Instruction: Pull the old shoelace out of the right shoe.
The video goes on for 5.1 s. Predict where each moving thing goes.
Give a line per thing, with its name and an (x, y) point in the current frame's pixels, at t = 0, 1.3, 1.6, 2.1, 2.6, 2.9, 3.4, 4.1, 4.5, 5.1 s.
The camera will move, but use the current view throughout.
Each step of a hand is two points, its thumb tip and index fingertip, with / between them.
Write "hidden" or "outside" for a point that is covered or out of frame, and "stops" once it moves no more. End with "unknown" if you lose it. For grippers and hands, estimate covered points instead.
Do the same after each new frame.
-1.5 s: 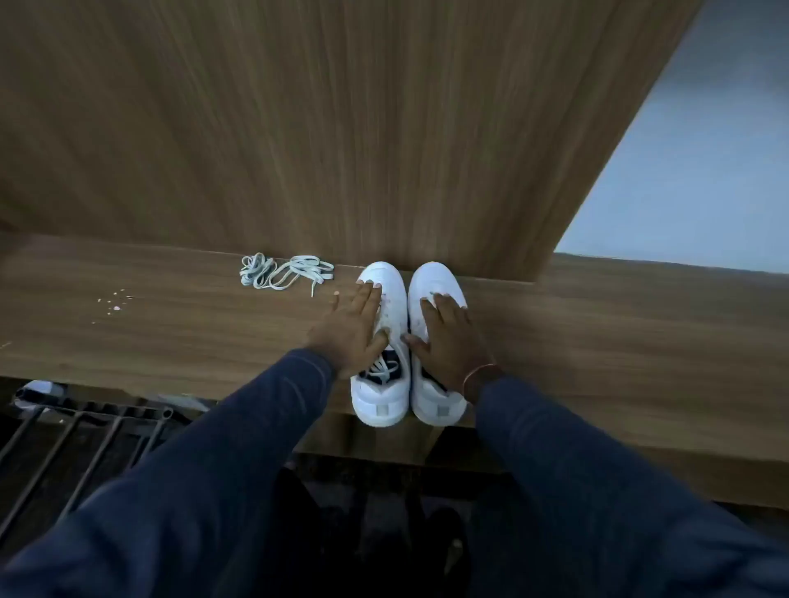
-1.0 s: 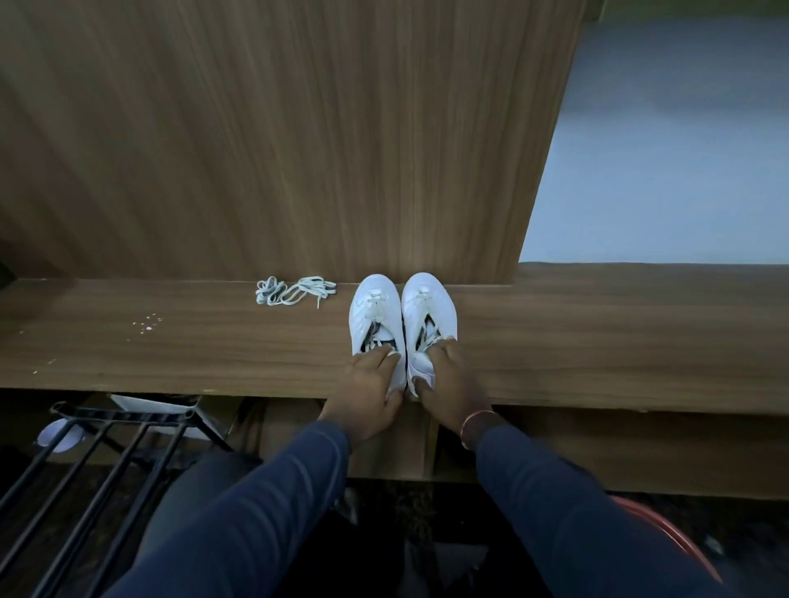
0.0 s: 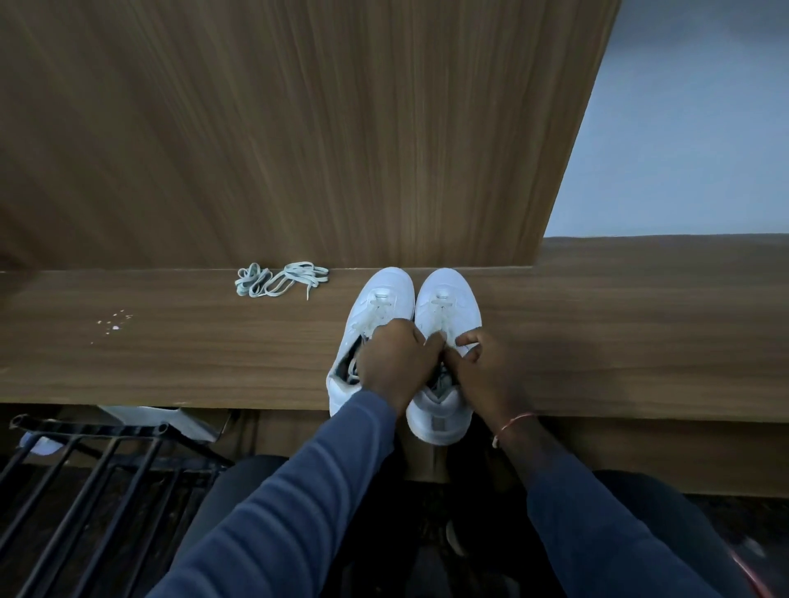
white sneaker: (444, 348) (473, 347) (472, 350) (472, 350) (472, 350) (476, 349) (456, 366) (458, 371) stops
old white shoelace: (440, 321) (445, 326) (438, 327) (439, 335) (465, 318) (456, 331) (456, 331) (456, 331) (456, 331) (457, 340)
left hand: (437, 332)/(420, 356) (328, 309)/(322, 295) (352, 325)/(362, 313) (392, 371)/(390, 376) (383, 324)/(378, 303) (465, 365)/(451, 373) (433, 404)/(432, 398) (419, 364)/(414, 369) (425, 374)/(422, 379) (437, 380)/(432, 340)
right hand: (441, 344)/(453, 342) (480, 324)/(476, 304) (461, 339)/(478, 283) (464, 329)/(451, 342) (517, 323)/(551, 299) (486, 362)/(488, 350) (468, 371)/(473, 361) (488, 362)/(496, 369) (478, 369)/(488, 367) (481, 348)/(473, 328)

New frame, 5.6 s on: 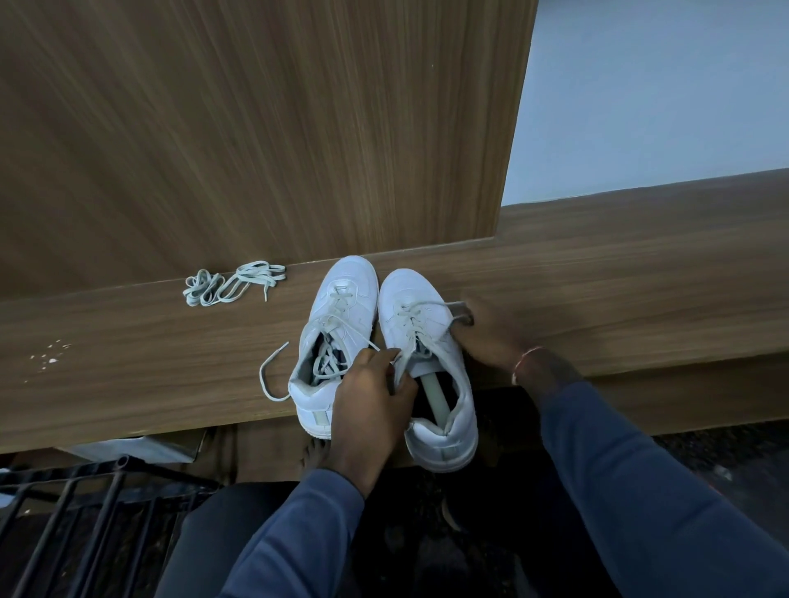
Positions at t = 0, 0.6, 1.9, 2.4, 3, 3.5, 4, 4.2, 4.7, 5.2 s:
old white shoelace: (418, 317) (408, 330) (434, 333) (436, 330) (411, 338) (431, 333) (436, 335) (437, 336) stops
left hand: (406, 373)/(400, 344) (410, 369)/(384, 315) (435, 345)/(432, 350) (434, 339)/(431, 339) (402, 341)/(391, 352) (436, 337)/(441, 345) (423, 345)/(414, 336) (418, 337)/(412, 336) (418, 336)/(424, 327) (422, 348)/(423, 333)
right hand: (459, 321)/(449, 310) (429, 354)/(420, 315) (449, 347)/(445, 339) (449, 344)/(441, 334) (452, 340)/(444, 333) (443, 341)/(436, 335) (445, 340)/(437, 335) (443, 341)/(437, 336) (441, 342)/(433, 336) (436, 341)/(433, 336)

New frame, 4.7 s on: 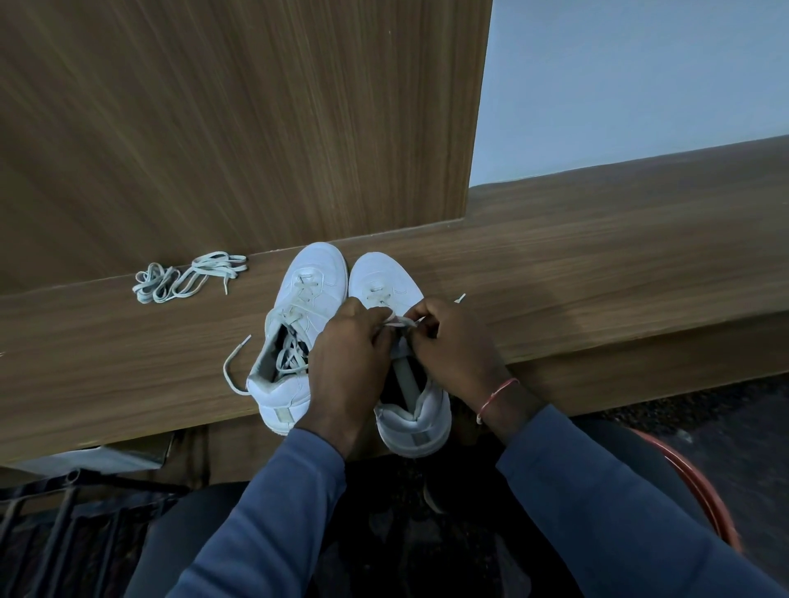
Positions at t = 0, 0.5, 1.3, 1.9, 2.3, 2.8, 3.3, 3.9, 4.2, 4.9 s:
old white shoelace: (394, 321) (393, 324) (395, 322) (381, 325) (385, 312) (379, 317) (381, 322) (372, 320) (377, 323) (396, 317)
left hand: (387, 322)/(393, 312) (391, 334)/(392, 319) (400, 340)/(394, 313) (317, 271)/(327, 291) (367, 310)/(361, 298) (374, 338)/(367, 323) (368, 337)/(371, 335) (362, 341)/(368, 340) (373, 331)/(374, 335) (371, 332)/(373, 330)
right hand: (411, 327)/(403, 322) (406, 327)/(403, 321) (409, 327)/(403, 322) (409, 328)/(404, 324) (404, 326)/(409, 298) (407, 325)/(393, 324) (388, 337)/(387, 340) (364, 338)/(380, 343) (369, 328)/(377, 338) (435, 264)/(438, 287)

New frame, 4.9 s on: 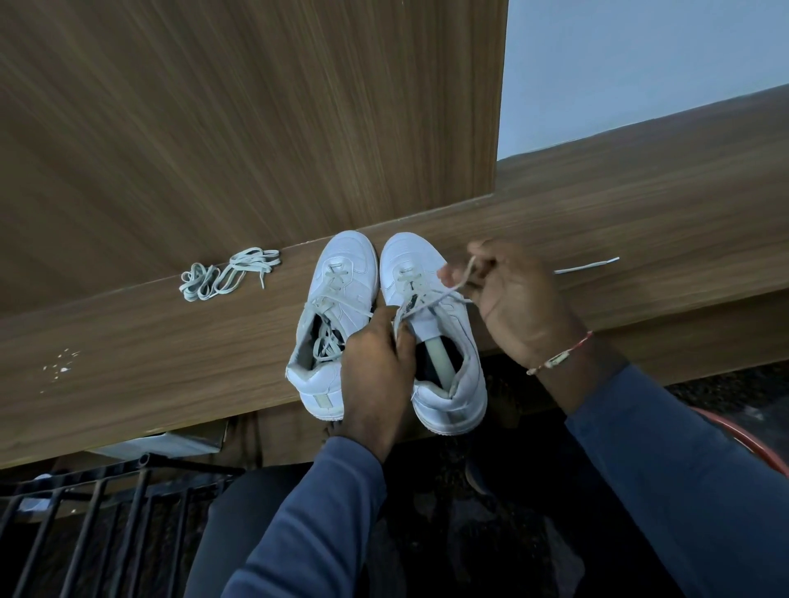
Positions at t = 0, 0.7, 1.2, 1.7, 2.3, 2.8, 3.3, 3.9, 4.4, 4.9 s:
old white shoelace: (425, 300) (415, 296) (422, 316) (462, 321) (417, 295) (417, 295) (418, 292) (411, 295) (411, 308) (417, 293)
left hand: (402, 316)/(404, 315) (404, 318)/(407, 317) (406, 318)/(408, 316) (407, 320)/(406, 311) (407, 317)/(406, 297) (386, 317)/(391, 293) (409, 323)/(411, 309) (399, 325)/(406, 299) (403, 327)/(404, 300) (406, 334)/(409, 304)
right hand: (462, 242)/(467, 266) (419, 287)/(417, 295) (413, 328)/(417, 323) (486, 241)/(499, 251) (427, 325)/(433, 300) (456, 294)/(455, 300) (427, 295)/(415, 285) (421, 314)/(426, 322) (413, 300)/(393, 299) (423, 292)/(402, 291)

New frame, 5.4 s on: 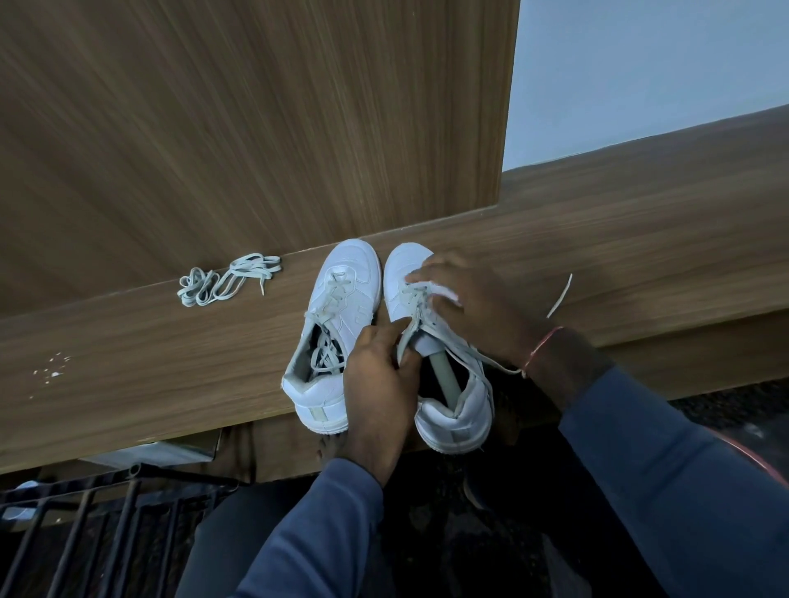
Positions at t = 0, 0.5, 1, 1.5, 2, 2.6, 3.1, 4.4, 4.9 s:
old white shoelace: (422, 296) (427, 294) (435, 300) (442, 296) (442, 300) (440, 300) (442, 293) (459, 310) (425, 310)
left hand: (411, 347)/(414, 316) (412, 346)/(414, 315) (411, 347)/(411, 321) (412, 343)/(417, 316) (417, 342)/(418, 325) (412, 347)/(420, 321) (414, 344)/(420, 316) (417, 317)/(408, 291) (418, 312)/(427, 309)
right hand: (434, 293)/(412, 288) (450, 287)/(424, 274) (465, 275)/(448, 267) (492, 261)/(477, 258) (483, 262)/(465, 260) (479, 264)/(463, 257) (473, 262)/(463, 264) (470, 253)/(459, 244) (431, 336)/(437, 318)

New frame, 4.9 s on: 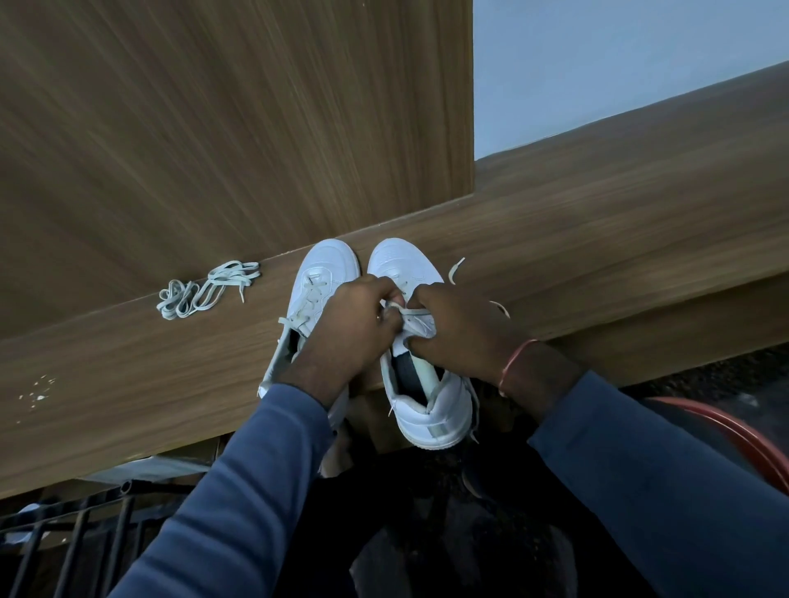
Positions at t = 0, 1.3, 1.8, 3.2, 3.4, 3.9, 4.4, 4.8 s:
old white shoelace: (399, 307) (395, 307) (392, 305) (354, 346) (380, 307) (390, 299) (390, 299) (383, 296)
left hand: (393, 309)/(401, 305) (393, 294)/(393, 307) (393, 307)/(389, 290) (306, 285)/(299, 282) (352, 298)/(329, 269) (395, 331)/(378, 327) (368, 331)/(366, 328) (377, 326)/(380, 299)
right hand: (405, 332)/(411, 314) (397, 308)/(415, 322) (400, 310)/(425, 326) (407, 312)/(421, 323) (398, 302)/(423, 316) (401, 338)/(415, 313) (434, 318)/(437, 315) (393, 310)/(389, 306)

